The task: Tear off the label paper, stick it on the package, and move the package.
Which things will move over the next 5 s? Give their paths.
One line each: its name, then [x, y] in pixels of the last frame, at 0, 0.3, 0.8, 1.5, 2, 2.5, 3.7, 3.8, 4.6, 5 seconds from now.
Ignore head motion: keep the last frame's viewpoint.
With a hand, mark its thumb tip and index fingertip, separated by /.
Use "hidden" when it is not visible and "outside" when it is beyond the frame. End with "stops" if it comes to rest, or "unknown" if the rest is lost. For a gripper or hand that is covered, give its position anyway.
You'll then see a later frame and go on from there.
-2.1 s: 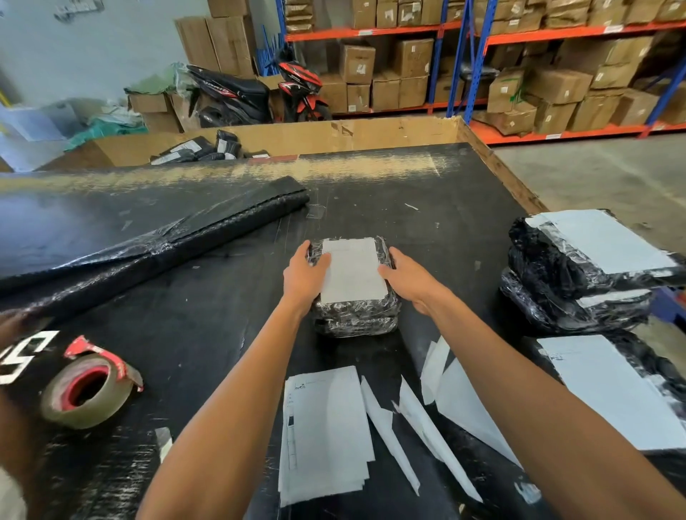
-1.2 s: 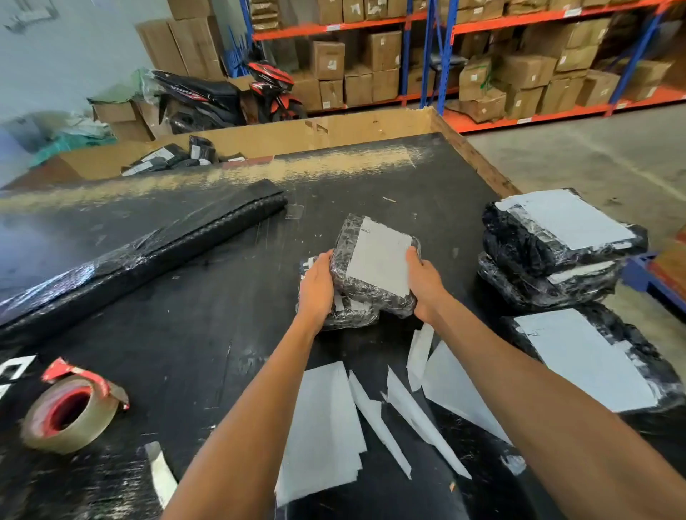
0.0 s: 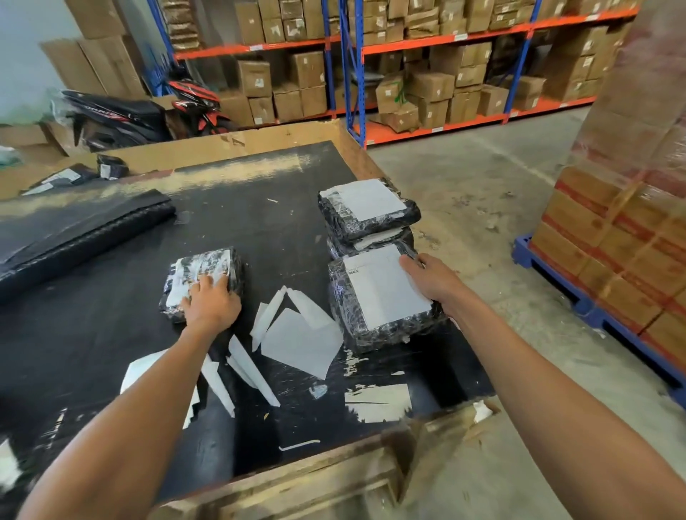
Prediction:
white shipping label: [150, 381] [150, 381] [150, 381] [150, 381] [164, 381] [202, 317] [223, 314] [223, 315] [224, 315] [234, 294]
left hand: [230, 297]/[225, 285] [230, 310]/[222, 290] [159, 352]/[175, 334] [159, 364]/[164, 346] [147, 364]/[153, 345] [159, 317]/[177, 311] [233, 294]/[228, 280] [233, 294]/[227, 280] [237, 291]/[229, 276] [244, 264]/[245, 264]
right hand: [403, 254]/[407, 262] [395, 256]/[401, 242] [232, 318]/[222, 319] [199, 339]/[210, 345] [198, 346]/[204, 350] [231, 300]/[228, 294] [269, 286]/[266, 291] [267, 286]/[264, 293] [263, 285]/[259, 292] [255, 274]/[253, 286]

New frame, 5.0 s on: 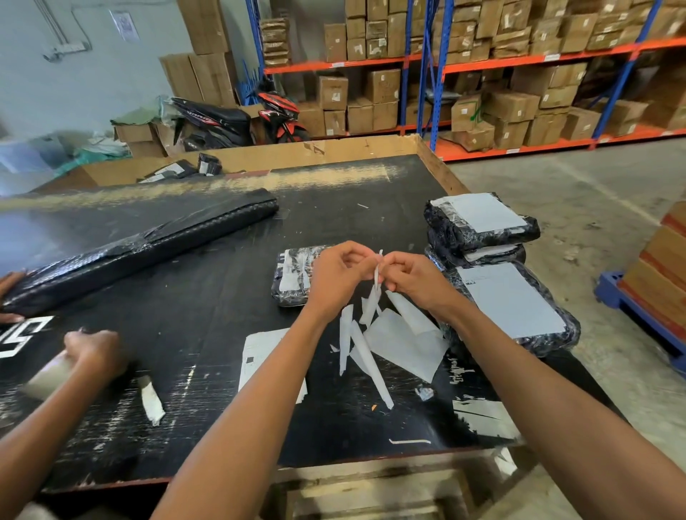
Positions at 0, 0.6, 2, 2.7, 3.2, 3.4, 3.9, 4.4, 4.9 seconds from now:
white shipping label: [375, 284] [390, 278] [309, 279] [348, 258] [353, 244] [335, 245] [302, 254] [304, 259] [306, 265]
white label backing sheet: hidden hidden [409, 276] [410, 301] [410, 319] stops
left hand: [377, 258]/[376, 259] [365, 262]/[368, 261] [283, 286]/[283, 280] [334, 263]/[329, 260] [315, 253]/[320, 253] [309, 251]/[313, 250] [282, 261]/[283, 257] [285, 273]/[283, 263] [291, 272]/[300, 261]
right hand: [380, 270]/[379, 281] [386, 270]/[382, 277] [433, 257]/[427, 258] [361, 291]/[368, 272] [377, 252]/[379, 247] [357, 254]/[357, 249] [321, 265]/[325, 253] [320, 275]/[324, 261] [322, 268]/[311, 269]

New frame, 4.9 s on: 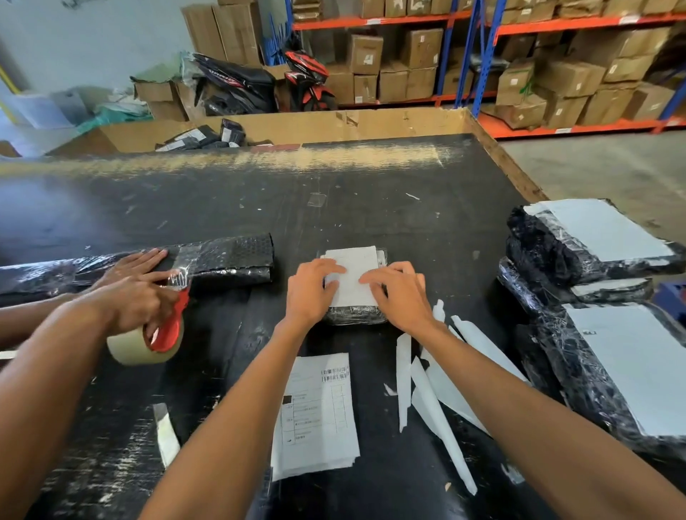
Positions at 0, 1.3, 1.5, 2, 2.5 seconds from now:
black plastic-wrapped package: [353, 285] [403, 261] [450, 250] outside [682, 346]
white shipping label: [353, 276] [397, 256] [440, 240] [649, 322] [634, 318]
left hand: [334, 282]/[345, 270] [353, 273]/[366, 280] [385, 297]/[381, 298] [405, 337]/[391, 317] [406, 332]/[390, 326]
right hand: [374, 282]/[360, 282] [408, 231]/[422, 232] [469, 211]/[483, 221] outside/[661, 308] outside/[667, 308]

